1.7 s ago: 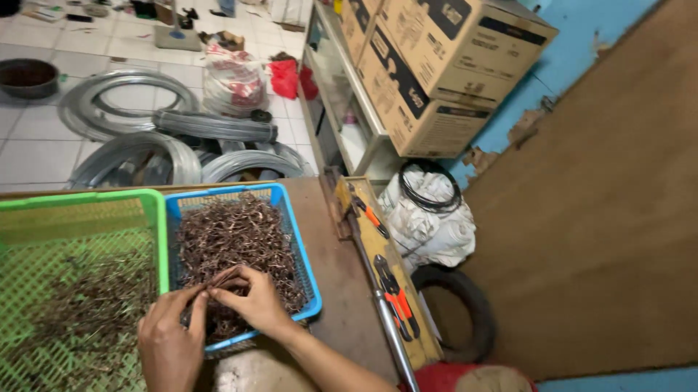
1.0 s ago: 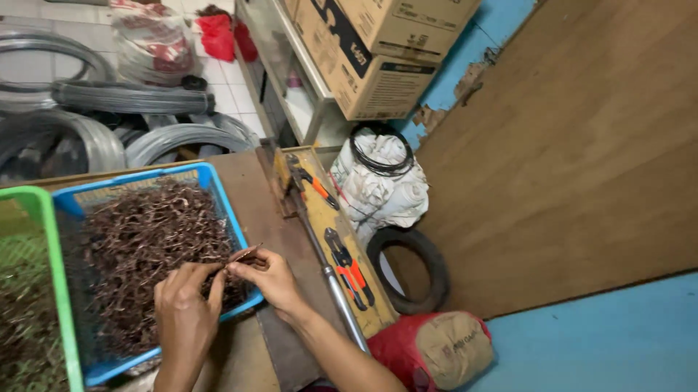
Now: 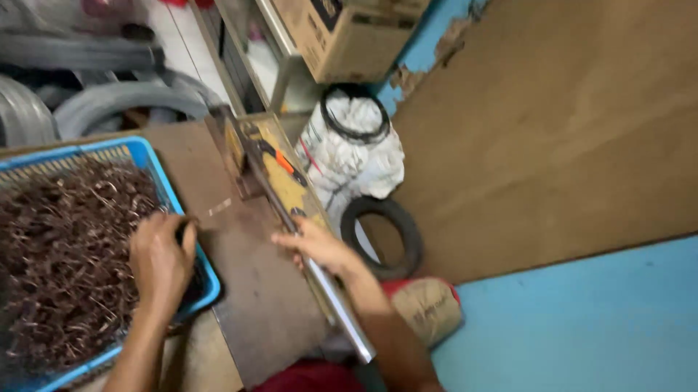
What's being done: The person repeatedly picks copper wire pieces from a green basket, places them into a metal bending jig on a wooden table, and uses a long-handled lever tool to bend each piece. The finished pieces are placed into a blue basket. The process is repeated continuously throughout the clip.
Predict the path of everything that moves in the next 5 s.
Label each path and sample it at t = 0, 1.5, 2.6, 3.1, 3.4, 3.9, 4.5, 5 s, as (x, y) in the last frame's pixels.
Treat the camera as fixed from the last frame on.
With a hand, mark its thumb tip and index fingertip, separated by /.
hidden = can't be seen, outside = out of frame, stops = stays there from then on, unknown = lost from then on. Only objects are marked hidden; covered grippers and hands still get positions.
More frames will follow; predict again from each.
long-handled metal bending lever: (306, 259) (302, 272) (297, 269) (304, 277) stops
copper wire piece: (213, 210) (231, 173) (233, 175) (231, 177) (233, 177) (230, 177) hidden hidden
left hand: (192, 229)/(188, 223) (223, 173)/(223, 174) (223, 173)/(222, 167) (225, 176)/(225, 175) (226, 174)/(225, 175) (225, 177)/(223, 173) (222, 178)/(221, 171) (222, 177)/(222, 163)
right hand: (277, 241)/(281, 233) (271, 256)/(274, 243) (274, 251)/(278, 252) (281, 255)/(286, 255) (281, 252)/(287, 254) (276, 259)/(287, 255) (279, 254)/(285, 252) (280, 255)/(287, 252)

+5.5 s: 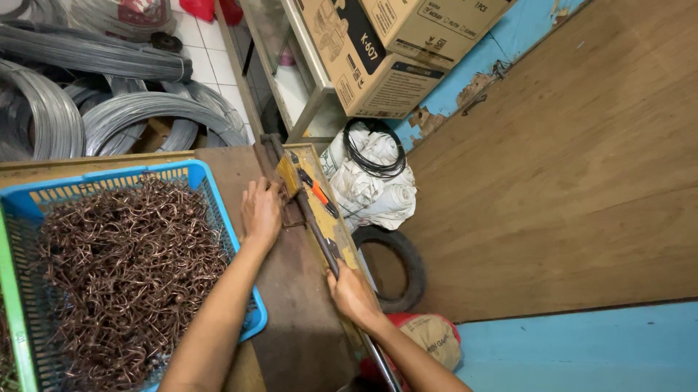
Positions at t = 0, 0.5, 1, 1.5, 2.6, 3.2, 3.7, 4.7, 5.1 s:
long-handled metal bending lever: (347, 298) (347, 296) (348, 298) (355, 301) (359, 301) (343, 314) (335, 294) stops
copper wire piece: hidden hidden hidden hidden (289, 211) (153, 270) hidden hidden hidden
left hand: (277, 195)/(276, 185) (277, 195)/(276, 187) (272, 193)/(274, 186) (285, 197)/(280, 189) (283, 217)/(279, 214) (170, 281)/(159, 285) (101, 370)/(74, 366) outside outside
right hand: (330, 276)/(333, 275) (331, 274)/(333, 273) (331, 274)/(335, 272) (333, 272)/(342, 272) (331, 274)/(334, 276) (318, 294)/(321, 282) (302, 296)/(313, 257) (17, 328)/(14, 314) outside

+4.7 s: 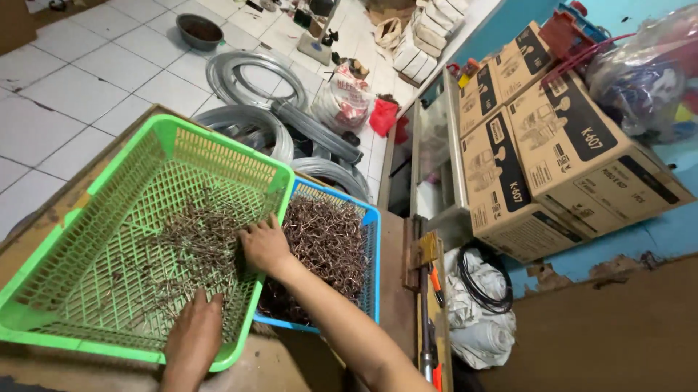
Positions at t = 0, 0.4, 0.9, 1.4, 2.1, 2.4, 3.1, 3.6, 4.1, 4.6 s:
long-handled metal bending lever: (426, 351) (426, 351) (426, 351) (426, 351) (426, 351) (425, 358) (441, 356) (461, 348) (462, 347) (446, 358)
copper wire piece: hidden hidden (283, 285) (376, 306) (422, 272) (414, 267) (404, 265) (411, 260) (407, 259) (414, 255)
left hand: (206, 322)/(216, 303) (215, 306)/(214, 291) (259, 296)/(264, 279) (366, 311)/(368, 302) (410, 274)/(410, 270) (406, 268)/(405, 264) (393, 261)/(395, 258) (406, 259)/(408, 257) (401, 259)/(399, 257) (413, 253)/(409, 251)
right hand: (246, 241)/(245, 233) (243, 252)/(241, 241) (299, 291)/(297, 280) (384, 311)/(383, 300) (428, 304)/(440, 290) (408, 328)/(419, 315) (425, 321)/(421, 317) (444, 317)/(438, 313) (445, 315)/(438, 309) (430, 321)/(426, 317)

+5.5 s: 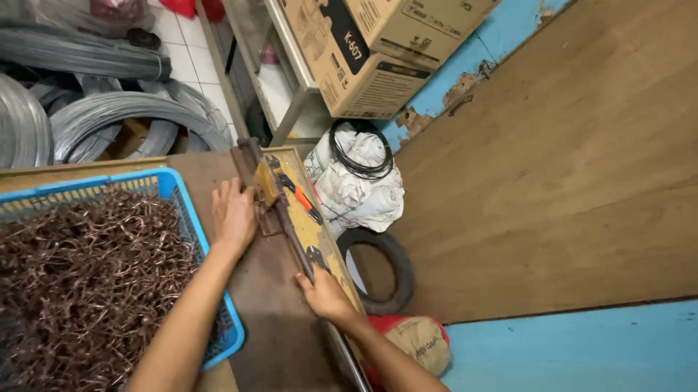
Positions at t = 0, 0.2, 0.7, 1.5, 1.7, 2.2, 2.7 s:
long-handled metal bending lever: (320, 299) (325, 297) (319, 302) (320, 312) (327, 307) (331, 318) (322, 308)
copper wire piece: (260, 204) (261, 204) (264, 204) (270, 204) (265, 214) (241, 266) (241, 282)
left hand: (254, 207)/(252, 198) (258, 198)/(254, 185) (258, 200)/(256, 192) (267, 202)/(263, 200) (260, 217)/(257, 215) (243, 276)/(238, 272) (229, 297)/(225, 291)
right hand: (300, 277)/(306, 280) (304, 272)/(310, 272) (298, 275)/(304, 277) (295, 277)/(300, 276) (301, 272)/(309, 279) (303, 296)/(308, 293) (259, 291)/(257, 259)

